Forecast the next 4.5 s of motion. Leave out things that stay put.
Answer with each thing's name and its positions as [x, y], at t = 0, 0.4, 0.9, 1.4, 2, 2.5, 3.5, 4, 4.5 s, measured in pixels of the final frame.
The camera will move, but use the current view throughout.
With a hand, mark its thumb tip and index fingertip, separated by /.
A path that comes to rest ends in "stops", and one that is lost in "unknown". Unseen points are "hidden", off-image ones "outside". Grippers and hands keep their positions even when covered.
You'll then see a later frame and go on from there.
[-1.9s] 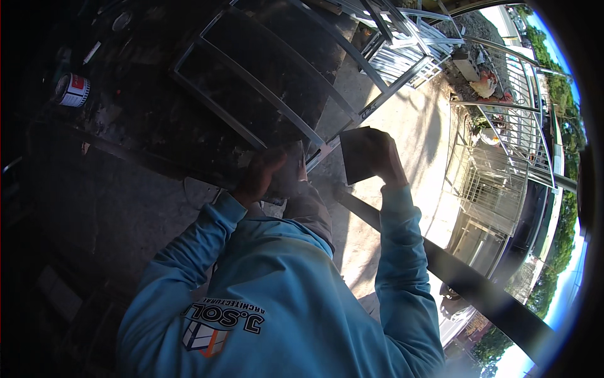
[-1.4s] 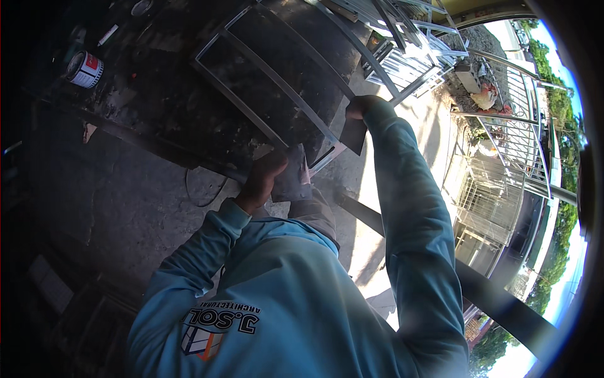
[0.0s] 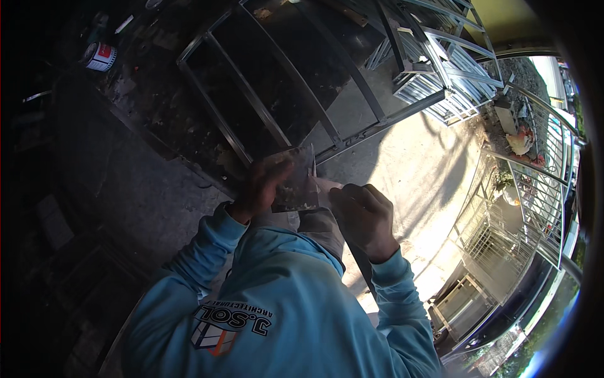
metal putty scraper plate with a dab of pink filler: [295, 180] [298, 191] [284, 193] [282, 187] [299, 205] [300, 186] [290, 191] [301, 198] [270, 193]
smeared square metal putty spreader: [329, 192] [330, 177] [353, 175] [350, 174] [344, 210] [327, 189] [349, 176] [347, 206] hidden
left hand: [287, 167]/[295, 159] [297, 182]/[308, 174] [281, 186]/[290, 175] [279, 178]/[288, 169] [303, 191]/[318, 184] [293, 177]/[306, 161] [291, 181]/[298, 171] [307, 184]/[320, 177] [259, 176]/[275, 169]
right hand: [338, 204]/[337, 194] [334, 191]/[331, 180] [361, 167]/[362, 161] [356, 167]/[358, 160] [347, 200]/[342, 196] [328, 199]/[327, 191] [355, 170]/[356, 162] [350, 197]/[349, 191] [325, 119]/[323, 118]

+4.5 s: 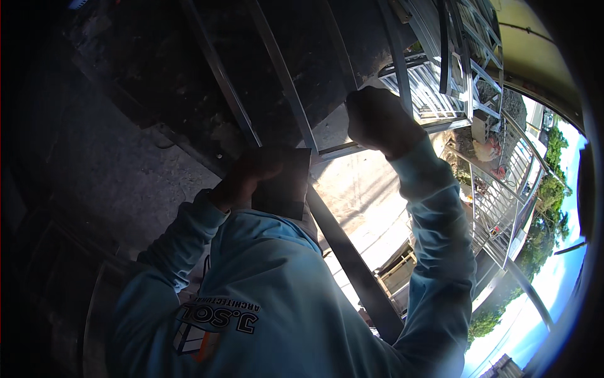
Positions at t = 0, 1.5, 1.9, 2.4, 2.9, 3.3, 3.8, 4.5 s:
metal putty scraper plate with a dab of pink filler: [284, 183] [351, 169] [368, 188] [341, 156] [342, 155] [366, 186] [342, 156] [349, 163]
smeared square metal putty spreader: hidden [391, 185] [394, 165] [395, 155] [399, 153] [391, 188] [404, 177] [427, 156]
left hand: [274, 164]/[290, 154] [346, 161]/[344, 157] [368, 185]/[370, 165] [341, 144]/[342, 146] [343, 141]/[344, 144] [375, 176]/[383, 164] [338, 144]/[343, 125] [343, 139]/[362, 143]
right hand: [358, 114]/[355, 110] [396, 199]/[401, 188] [398, 178]/[402, 167] [405, 149]/[402, 141] [410, 149]/[410, 141] [400, 176]/[390, 172] [413, 116]/[410, 114] [434, 171]/[442, 172]

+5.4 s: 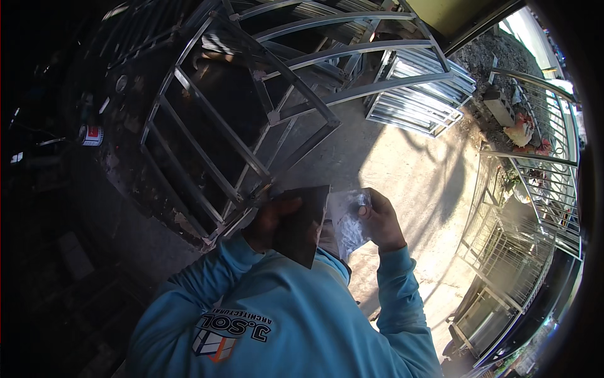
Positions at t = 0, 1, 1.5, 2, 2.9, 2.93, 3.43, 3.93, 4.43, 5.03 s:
metal putty scraper plate with a dab of pink filler: [301, 225] [301, 193] [277, 167] [280, 163] [277, 164] [277, 164] [302, 184] [272, 181] [326, 204] [314, 180]
smeared square metal putty spreader: [350, 220] [359, 164] [365, 166] [367, 168] [349, 156] [349, 158] [347, 191] [355, 155] [360, 183] [392, 155]
left hand: [299, 199]/[323, 202] [300, 181]/[313, 174] [272, 152]/[287, 153] [274, 148]/[290, 150] [270, 152]/[286, 142] [270, 152]/[285, 142] [299, 170]/[314, 160] [257, 165]/[271, 156] [317, 180]/[329, 178] [293, 166]/[302, 154]
right hand: [358, 211]/[352, 198] [367, 158]/[369, 153] [373, 154]/[371, 154] [377, 156]/[374, 157] [356, 146]/[356, 143] [356, 147]/[357, 143] [355, 175]/[354, 177] [363, 132]/[353, 135] [372, 170]/[351, 165] [404, 139]/[391, 140]

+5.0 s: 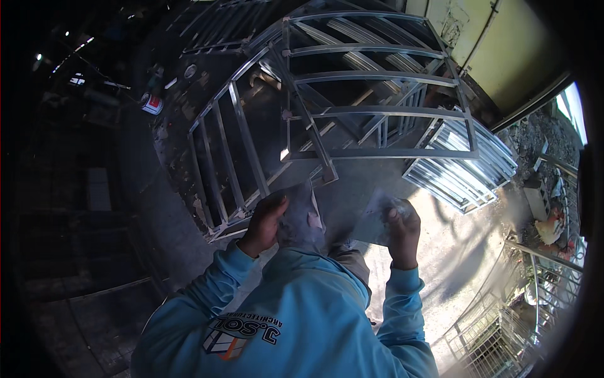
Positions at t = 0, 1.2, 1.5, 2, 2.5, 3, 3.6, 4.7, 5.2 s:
metal putty scraper plate with a dab of pink filler: [300, 217] [267, 143] [273, 138] [265, 126] [248, 130] [246, 128] [254, 127] [250, 129] [253, 125]
smeared square metal putty spreader: [377, 219] [342, 134] [295, 116] [292, 50] [305, 42] [305, 43] [304, 28] [279, 57] [263, 95]
left hand: [285, 199]/[300, 192] [257, 134]/[271, 134] [261, 130]/[274, 126] [260, 120]/[275, 113] [257, 136]/[243, 116] [257, 134]/[239, 113] [260, 133]/[245, 112] [237, 124]/[255, 120] [246, 116]/[256, 103]
right hand: [391, 208]/[385, 205] [337, 151]/[326, 140] [305, 127]/[288, 114] [288, 45]/[290, 41] [291, 36]/[295, 33] [292, 37]/[295, 31] [290, 25]/[297, 22] [270, 44]/[270, 43] [273, 111]/[259, 107]

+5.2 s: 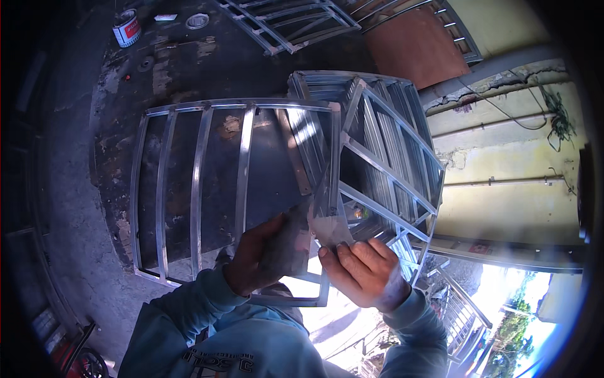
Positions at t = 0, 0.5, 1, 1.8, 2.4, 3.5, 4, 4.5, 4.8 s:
metal putty scraper plate with a dab of pink filler: [289, 241] [318, 249] [357, 253] [254, 201] [256, 201] [270, 200] [269, 165] [268, 190] [292, 233]
smeared square metal putty spreader: [333, 230] [410, 250] [392, 246] [364, 117] [364, 116] [372, 134] [372, 135] [373, 123] [326, 228]
left hand: [278, 215]/[304, 213] [305, 227]/[324, 220] [360, 242]/[359, 214] [250, 189]/[254, 187] [249, 190]/[255, 189] [267, 187]/[270, 183] [248, 149]/[262, 136] [250, 171]/[263, 161] [281, 205]/[310, 208]
right hand: [337, 263]/[328, 252] [428, 242]/[438, 230] [387, 263]/[391, 258] [357, 103]/[355, 108] [361, 102]/[364, 102] [374, 116]/[379, 112] [370, 118]/[378, 112] [371, 102]/[381, 93] [334, 250]/[340, 245]

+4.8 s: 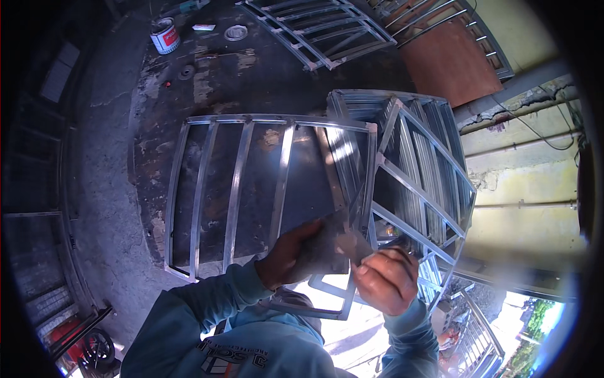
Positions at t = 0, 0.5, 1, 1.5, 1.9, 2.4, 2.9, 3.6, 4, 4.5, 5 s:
metal putty scraper plate with a dab of pink filler: [322, 247] [322, 333] [290, 334] [217, 283] [204, 254] [182, 225] [186, 223] [207, 213] [204, 186] [204, 212] [194, 205]
smeared square metal putty spreader: [354, 246] [395, 340] [372, 323] [261, 301] [270, 175] [327, 144] [324, 146] [242, 214] [222, 192] [262, 155] [285, 147]
left hand: [314, 220]/[340, 225] [321, 312]/[345, 313] [274, 327]/[291, 313] [199, 275]/[213, 251] [205, 249]/[217, 231] [184, 227]/[180, 206] [187, 225]/[186, 199] [199, 192]/[226, 191] [198, 175]/[209, 164] [206, 208]/[220, 195] [202, 205]/[194, 190]
right hand: [359, 266]/[365, 263] [406, 340]/[413, 332] [373, 326]/[378, 303] [279, 320]/[266, 313] [279, 192]/[283, 175] [325, 131]/[331, 119] [323, 132]/[331, 121] [242, 203]/[251, 181] [229, 201]/[218, 194] [268, 145]/[268, 136] [294, 126]/[296, 120]

